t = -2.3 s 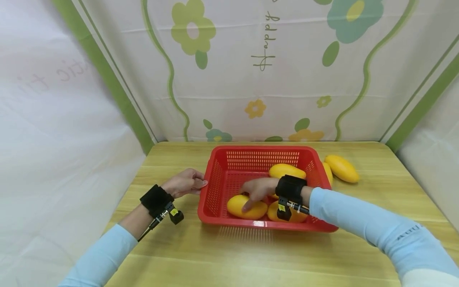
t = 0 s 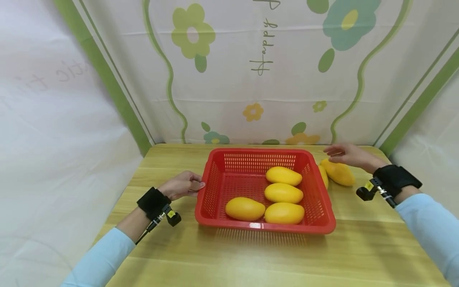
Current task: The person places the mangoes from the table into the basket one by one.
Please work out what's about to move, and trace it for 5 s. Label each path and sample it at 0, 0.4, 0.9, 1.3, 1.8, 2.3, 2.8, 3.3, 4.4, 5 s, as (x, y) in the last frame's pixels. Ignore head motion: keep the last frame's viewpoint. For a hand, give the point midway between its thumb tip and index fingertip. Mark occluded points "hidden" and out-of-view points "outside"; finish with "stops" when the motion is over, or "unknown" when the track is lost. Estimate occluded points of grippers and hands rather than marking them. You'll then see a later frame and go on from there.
yellow mango: (338, 172) (338, 172) (338, 172) (336, 172) (342, 171) (344, 168) (340, 163) (332, 161) (300, 162) (283, 164)
right hand: (328, 156) (333, 160) (337, 163) (338, 167) (341, 168) (339, 165) (335, 159) (325, 158) (292, 156) (275, 160)

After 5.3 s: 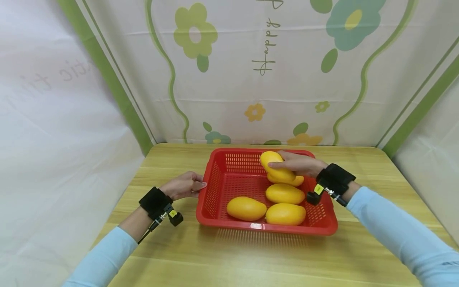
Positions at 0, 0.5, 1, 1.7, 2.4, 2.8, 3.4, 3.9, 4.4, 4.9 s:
yellow mango: (278, 167) (263, 172) (251, 179) (246, 192) stops
right hand: (271, 163) (260, 165) (245, 174) (240, 188) (244, 185) (247, 179) (271, 160) (299, 147) (322, 159) (321, 175)

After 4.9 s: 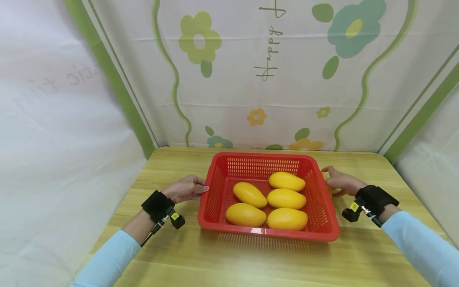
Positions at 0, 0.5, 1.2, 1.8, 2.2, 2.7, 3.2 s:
yellow mango: (328, 183) (327, 180) (335, 169) (318, 162) (289, 164) (263, 168) hidden
right hand: (323, 180) (322, 178) (332, 164) (316, 155) (286, 160) (261, 166) unknown

